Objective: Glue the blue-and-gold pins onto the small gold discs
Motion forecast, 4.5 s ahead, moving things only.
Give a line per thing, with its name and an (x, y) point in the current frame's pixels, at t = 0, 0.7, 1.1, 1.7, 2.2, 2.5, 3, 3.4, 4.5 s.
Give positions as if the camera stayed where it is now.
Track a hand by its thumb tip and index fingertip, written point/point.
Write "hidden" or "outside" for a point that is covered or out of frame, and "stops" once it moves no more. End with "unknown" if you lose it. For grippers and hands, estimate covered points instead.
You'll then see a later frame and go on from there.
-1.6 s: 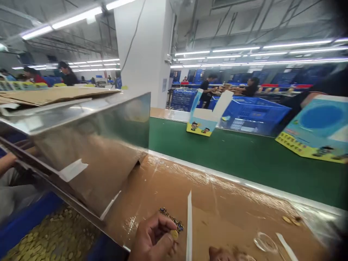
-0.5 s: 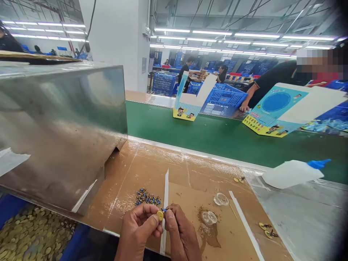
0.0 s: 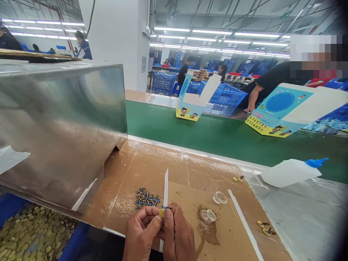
small gold disc: (162, 213) (164, 217) (165, 227) (167, 230) (170, 234) (170, 235) (171, 230) (184, 241) (189, 247)
blue-and-gold pin: (165, 207) (166, 210) (166, 215) (167, 221) (171, 225) (171, 226) (211, 223) (226, 225) (216, 219)
left hand: (165, 213)/(161, 218) (165, 213)/(165, 227) (169, 224)/(168, 238) (168, 228)/(169, 241) (171, 231)/(171, 244) (173, 233)/(172, 245) (173, 224)/(168, 240) (186, 233)/(179, 249) (184, 245)/(185, 257)
right hand: (169, 212)/(163, 222) (170, 215)/(165, 224) (171, 220)/(167, 231) (172, 223)/(170, 241) (177, 226)/(171, 248) (178, 228)/(172, 249) (217, 226)/(216, 246) (231, 222)/(246, 247) (218, 218)/(235, 238)

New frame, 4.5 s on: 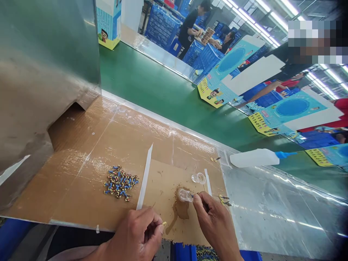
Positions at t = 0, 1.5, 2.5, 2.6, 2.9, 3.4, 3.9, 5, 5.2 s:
small gold disc: (164, 224) (164, 224) (168, 245) (168, 252) (171, 257) (168, 250) (163, 244) (161, 248) (161, 247)
blue-and-gold pin: (192, 196) (191, 196) (178, 238) (174, 252) (175, 253) (171, 247) (168, 249) (165, 245) (165, 243)
left hand: (158, 223)/(157, 233) (157, 226)/(157, 236) (175, 254)/(161, 257) outside/(162, 260) outside (176, 260)/(161, 260) (161, 248)/(157, 260) (152, 257)/outside (154, 253)/outside

